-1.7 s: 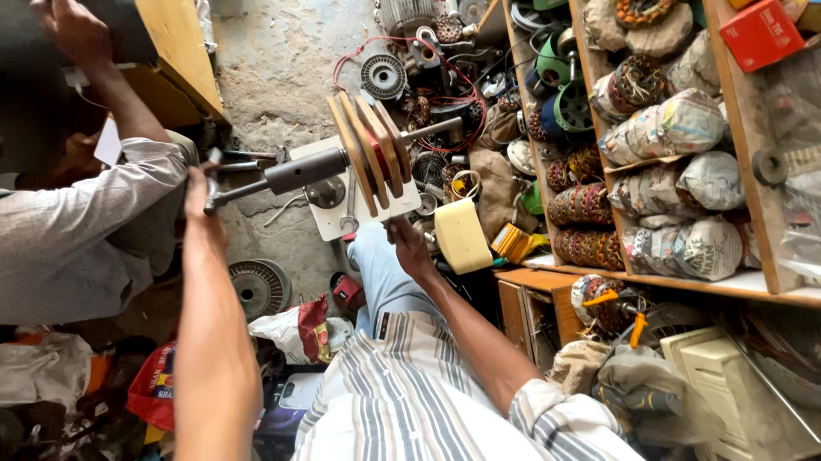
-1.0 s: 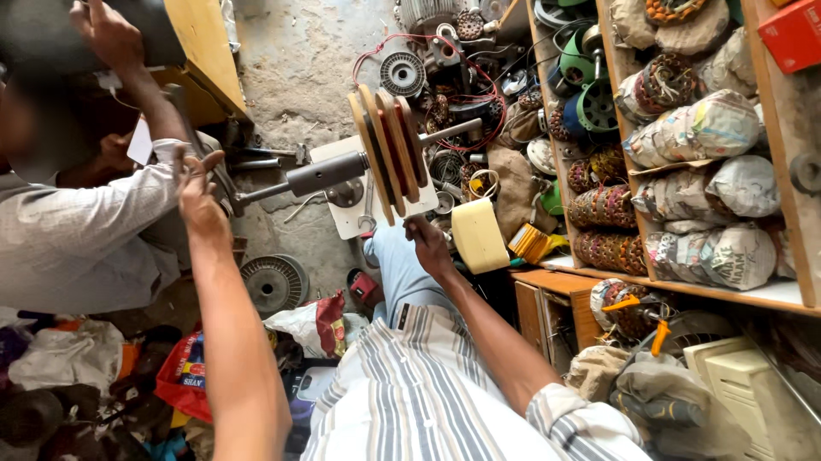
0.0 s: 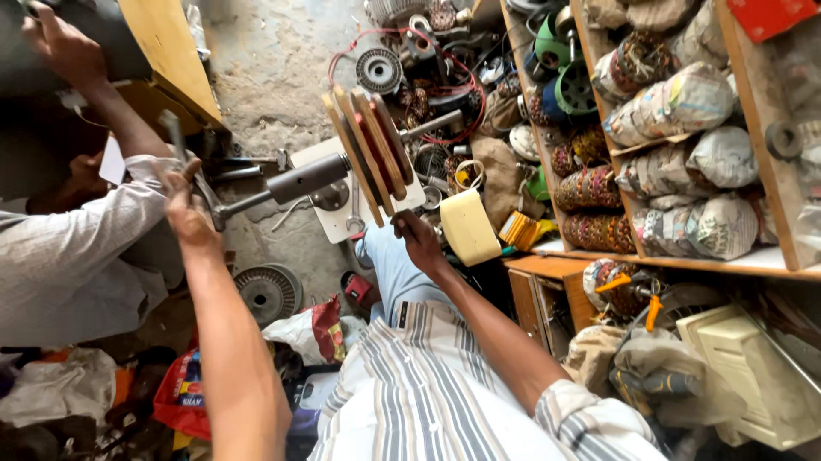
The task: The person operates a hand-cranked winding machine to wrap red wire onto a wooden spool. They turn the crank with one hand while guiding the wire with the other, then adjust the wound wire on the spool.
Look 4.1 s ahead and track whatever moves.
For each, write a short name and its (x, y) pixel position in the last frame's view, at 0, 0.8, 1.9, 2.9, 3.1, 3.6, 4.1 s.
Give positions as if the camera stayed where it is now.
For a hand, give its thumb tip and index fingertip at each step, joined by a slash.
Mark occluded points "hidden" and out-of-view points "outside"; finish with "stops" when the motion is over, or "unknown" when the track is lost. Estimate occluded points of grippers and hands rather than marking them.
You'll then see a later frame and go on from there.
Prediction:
metal crank handle: (190, 173) (154, 188) (192, 168) (151, 178) (201, 171) (227, 253) (186, 162)
thin red wire: (376, 149) (372, 142) (371, 146) (368, 133) (380, 148) (371, 146) (374, 140)
left hand: (166, 175)/(187, 162) (158, 203)/(128, 179) (170, 176)/(193, 166) (145, 191)/(155, 168) (177, 173)/(196, 159) (226, 270)/(232, 251) (156, 161)/(182, 150)

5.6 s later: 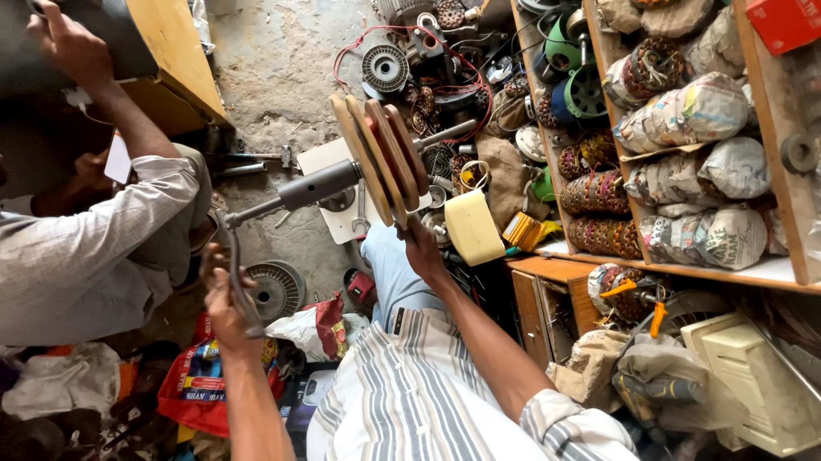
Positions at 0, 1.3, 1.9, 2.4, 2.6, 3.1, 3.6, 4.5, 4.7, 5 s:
metal crank handle: (235, 271) (167, 212) (233, 249) (191, 174) (226, 202) (200, 253) (222, 203) (213, 191) (220, 226) (216, 265)
thin red wire: (387, 156) (388, 150) (380, 141) (387, 159) (390, 158) (386, 152) (389, 152) (391, 161) (389, 150) (385, 151)
left hand: (219, 269)/(228, 252) (154, 216)/(150, 191) (214, 248)/(224, 236) (178, 188)/(192, 177) (211, 195)/(218, 189) (177, 266)/(174, 249) (202, 202)/(225, 198) (185, 189)/(217, 180) (221, 227)/(246, 222) (207, 286)/(223, 273)

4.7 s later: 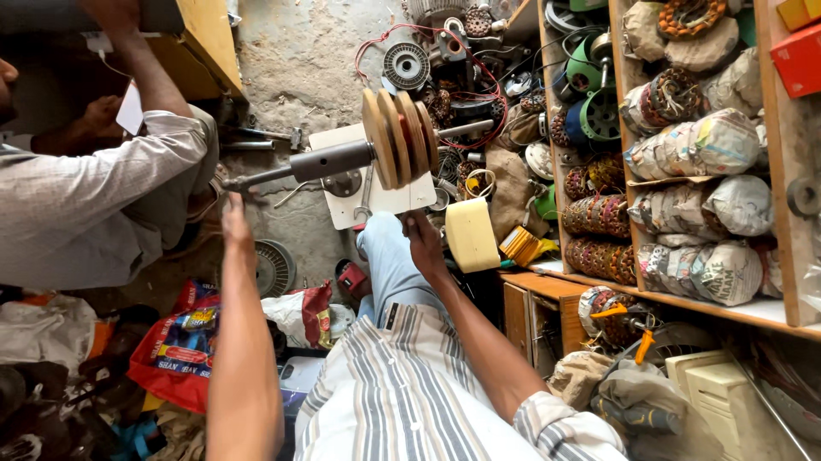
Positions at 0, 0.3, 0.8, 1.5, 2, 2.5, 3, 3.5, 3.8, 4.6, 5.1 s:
metal crank handle: (228, 190) (225, 222) (222, 146) (176, 134) (235, 164) (243, 204) (193, 113) (241, 216) (174, 170) (210, 214) (225, 137)
left hand: (230, 190)/(254, 190) (213, 241)/(230, 231) (195, 140)/(225, 134) (177, 159)/(178, 141) (212, 155)/(241, 160) (232, 220)/(247, 216) (186, 110)/(188, 98) (232, 229)/(240, 214) (162, 177)/(144, 145) (187, 210)/(207, 196) (210, 132)/(228, 129)

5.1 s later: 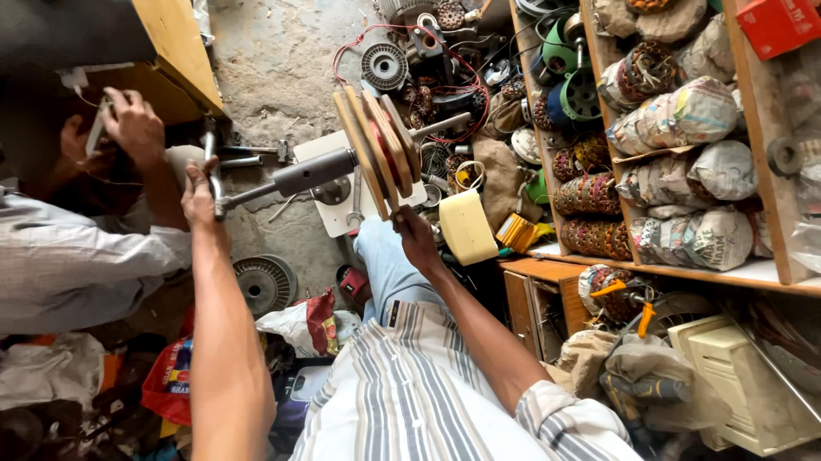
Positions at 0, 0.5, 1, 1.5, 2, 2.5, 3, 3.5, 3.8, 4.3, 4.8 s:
metal crank handle: (213, 173) (231, 257) (201, 170) (238, 262) (173, 169) (231, 231) (173, 167) (235, 234) (230, 233) (221, 195) (225, 221)
left hand: (197, 170)/(215, 165) (219, 282)/(243, 273) (181, 167)/(190, 158) (244, 285)/(255, 268) (156, 165)/(145, 135) (231, 246)/(232, 232) (155, 174)/(133, 148) (221, 230)/(245, 239) (204, 226)/(241, 228) (227, 185)/(231, 185) (377, 203)/(381, 155)
right hand: (399, 218)/(396, 224) (402, 222)/(397, 225) (402, 224)/(399, 227) (401, 220)/(399, 210) (400, 218)/(396, 218) (400, 224)/(395, 226) (401, 230)/(396, 233) (401, 229)/(398, 233) (402, 241)/(402, 231) (404, 257)/(401, 252) (395, 246)/(388, 226)

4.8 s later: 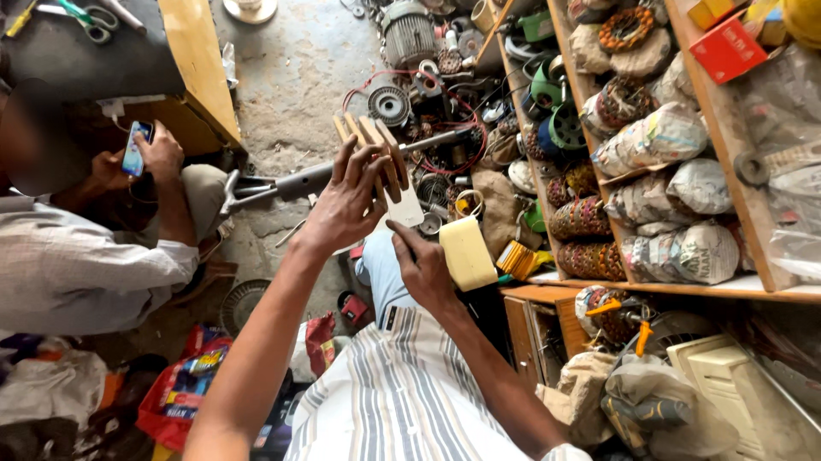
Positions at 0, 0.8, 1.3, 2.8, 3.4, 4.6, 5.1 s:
metal crank handle: (233, 192) (233, 192) (233, 192) (232, 228) (225, 183) (229, 181) (244, 244)
stepped wooden spool: (372, 156) (386, 157) (387, 161) (385, 167) (383, 172) (387, 176) (381, 163)
thin red wire: (381, 154) (393, 154) (392, 158) (395, 170) (389, 170) (393, 173) (387, 161)
left hand: (381, 199)/(385, 155) (383, 196)/(397, 177) (373, 175)/(383, 180) (219, 270)/(230, 255) (201, 155)/(218, 155) (217, 184)/(212, 169) (225, 262)/(230, 242)
right hand: (395, 237)/(390, 220) (387, 232)/(386, 224) (403, 216)/(400, 200) (400, 237)/(394, 238) (398, 243)/(393, 245) stops

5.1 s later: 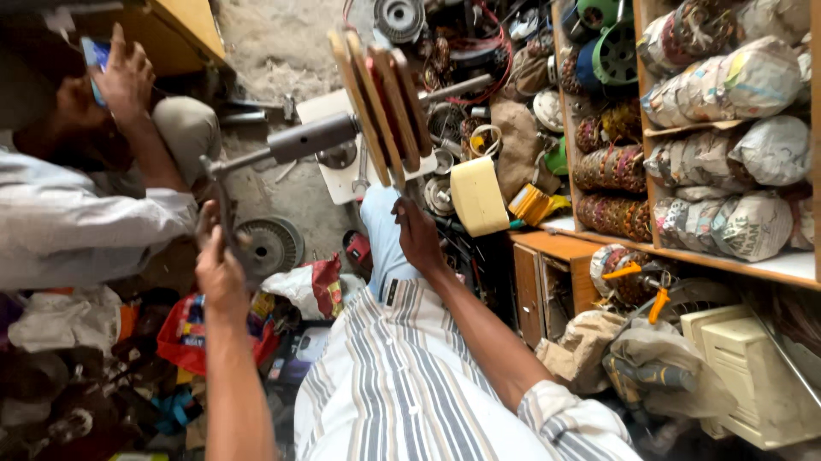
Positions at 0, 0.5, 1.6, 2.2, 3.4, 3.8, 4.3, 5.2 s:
metal crank handle: (224, 215) (217, 157) (219, 161) (188, 212) (159, 172) (222, 179) (211, 238) (238, 202)
stepped wooden spool: (381, 109) (386, 128) (389, 123) (385, 122) (384, 122) (393, 129) (384, 126) (394, 116)
thin red wire: (389, 108) (393, 127) (395, 122) (396, 120) (395, 116) (398, 127) (396, 123) (400, 113)
left hand: (209, 229)/(212, 205) (196, 161)/(194, 137) (215, 153)/(224, 141) (170, 224)/(194, 207) (128, 174)/(143, 146) (210, 169)/(232, 168) (189, 255)/(205, 235) (232, 213)/(244, 204)

